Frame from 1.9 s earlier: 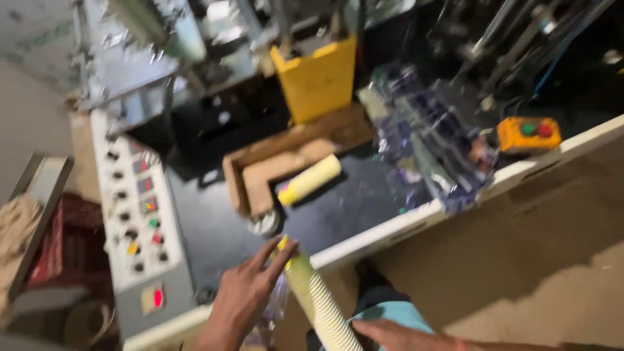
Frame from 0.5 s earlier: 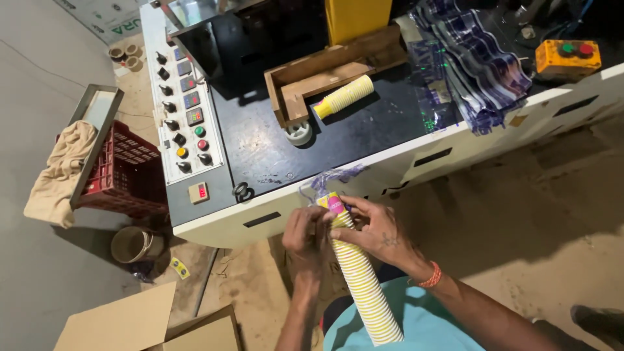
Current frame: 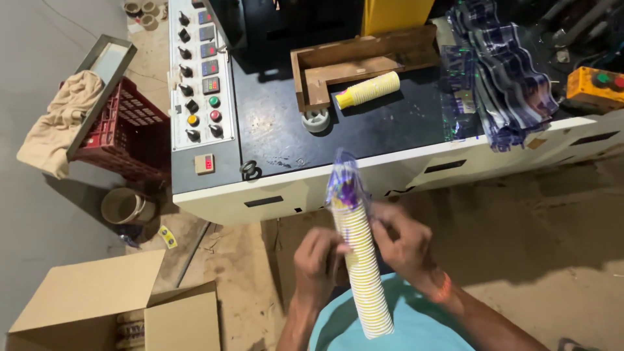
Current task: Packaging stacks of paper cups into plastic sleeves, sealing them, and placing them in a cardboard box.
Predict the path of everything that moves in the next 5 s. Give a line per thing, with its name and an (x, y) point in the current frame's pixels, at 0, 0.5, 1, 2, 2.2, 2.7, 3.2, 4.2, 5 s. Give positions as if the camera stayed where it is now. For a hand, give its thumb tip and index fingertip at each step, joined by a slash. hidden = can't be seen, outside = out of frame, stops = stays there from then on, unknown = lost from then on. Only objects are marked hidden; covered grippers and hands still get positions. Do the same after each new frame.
long stack of yellow paper cups: (361, 258) (329, 298) (301, 265) (77, 267) outside (175, 297) (240, 239) (367, 316) (357, 350)
clear plastic sleeve with purple print: (345, 185) (324, 292) (301, 262) (71, 260) outside (179, 298) (242, 245) (367, 311) (355, 349)
left hand: (348, 243)/(337, 241) (346, 343)/(343, 347) (284, 274)/(283, 269) (4, 276)/(34, 275) (48, 272)/(73, 278) (186, 281)/(180, 282) (264, 327)/(261, 323) (366, 319)/(361, 313) outside
right hand: (375, 225)/(384, 204) (365, 311)/(368, 305) (305, 242)/(312, 245) (73, 207)/(60, 195) (111, 215)/(99, 214) (211, 256)/(212, 262) (264, 320)/(251, 316) (368, 299)/(364, 297) outside/(366, 342)

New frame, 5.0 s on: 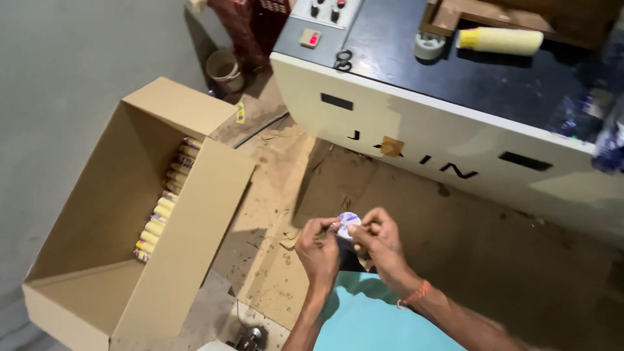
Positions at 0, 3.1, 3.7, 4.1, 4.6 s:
stack of yellow paper cups: (500, 41) (500, 41) (495, 12) (475, 0) outside
left hand: (335, 224)/(333, 219) (352, 105)/(360, 84) (471, 4)/outside (426, 7)/outside (467, 1)/outside
right hand: (353, 232)/(358, 229) (441, 100)/(447, 98) (510, 23)/(524, 17) (491, 29)/(520, 6) outside

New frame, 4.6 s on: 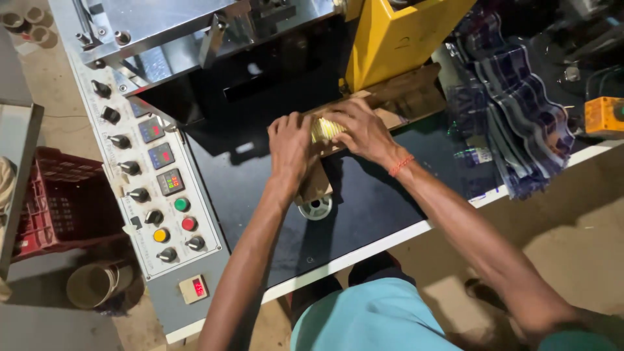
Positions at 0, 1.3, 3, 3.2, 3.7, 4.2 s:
stack of yellow paper cups: (324, 129) (326, 142) hidden hidden hidden hidden
left hand: (325, 145)/(313, 115) (336, 158)/(333, 126) (429, 249)/(439, 237) unknown
right hand: (333, 139)/(327, 115) (339, 142)/(339, 146) outside/(479, 333) outside outside (501, 309)/(501, 300)

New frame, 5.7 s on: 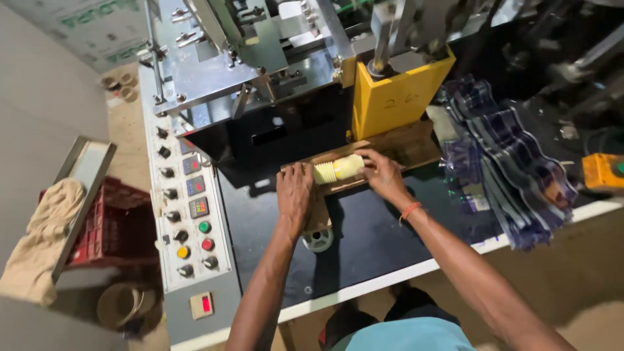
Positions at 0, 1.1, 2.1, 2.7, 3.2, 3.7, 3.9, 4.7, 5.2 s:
stack of yellow paper cups: hidden hidden outside outside outside outside outside (415, 139) (404, 142)
left hand: (304, 177)/(305, 166) (327, 190)/(305, 163) unknown
right hand: (360, 168)/(357, 151) (350, 189)/(351, 146) (553, 47)/(568, 30) outside outside outside outside (380, 158)/(382, 147) (444, 180)/(443, 172)

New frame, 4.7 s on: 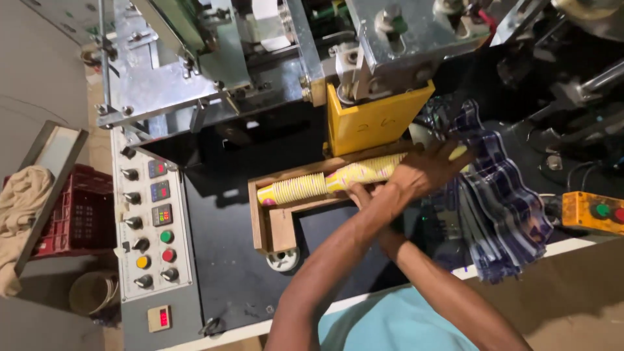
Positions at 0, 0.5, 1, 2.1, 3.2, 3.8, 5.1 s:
stack of yellow paper cups: (292, 189) (292, 189) (292, 189) (295, 190) (302, 188) (317, 187) (317, 187)
stack of yellow paper cups: (390, 168) (379, 169) (384, 169) (384, 169) (406, 163) (420, 188) (330, 219)
clear plastic sleeve with purple print: hidden (450, 230) (450, 230) (450, 230) (450, 230) (450, 230) (443, 245)
left hand: (451, 167)/(471, 149) (376, 205)/(380, 181) (315, 226)/(301, 204) (357, 189)/(355, 162) (380, 183)/(379, 167) (382, 209)/(382, 194) (430, 315)/(425, 304)
right hand: (352, 185)/(357, 171) (418, 211)/(417, 201) (427, 184)/(438, 157) (379, 187)/(375, 157) (412, 169)/(422, 142) (444, 181)/(444, 167) (457, 300)/(452, 294)

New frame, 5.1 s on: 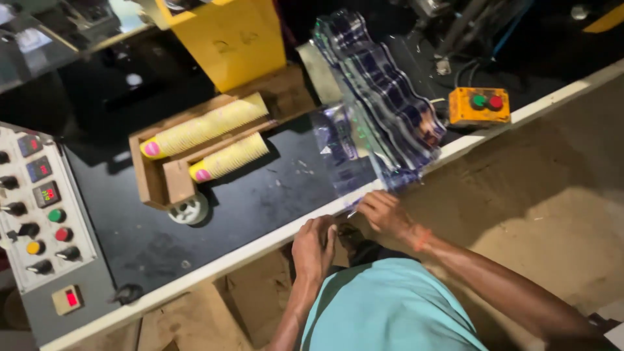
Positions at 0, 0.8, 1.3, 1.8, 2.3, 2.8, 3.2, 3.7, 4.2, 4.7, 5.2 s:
stack of yellow paper cups: (205, 127) (205, 127) (205, 127) (205, 127) (205, 127) (205, 127) (208, 121) (203, 119) (304, 282) (357, 316) (364, 337)
clear plastic sleeve with purple print: (343, 161) (393, 275) (367, 284) (356, 282) (347, 276) (273, 270) (207, 217) (181, 230) (209, 261) (287, 297) (284, 258)
left hand: (334, 227)/(330, 219) (387, 277)/(366, 247) (356, 284)/(338, 280) (353, 288)/(337, 283) (329, 273)/(330, 269) (244, 250)/(247, 248) (169, 156)/(148, 134) (144, 156)/(136, 131) (253, 259)/(241, 218) (289, 283)/(258, 251) (282, 261)/(275, 264)
right hand: (366, 212)/(360, 207) (409, 273)/(390, 241) (372, 292)/(365, 262) (358, 271)/(354, 262) (342, 267)/(344, 257) (287, 258)/(285, 253) (270, 112)/(262, 86) (268, 124)/(251, 97) (361, 302)/(335, 260) (318, 283)/(293, 238) (328, 304)/(298, 264)

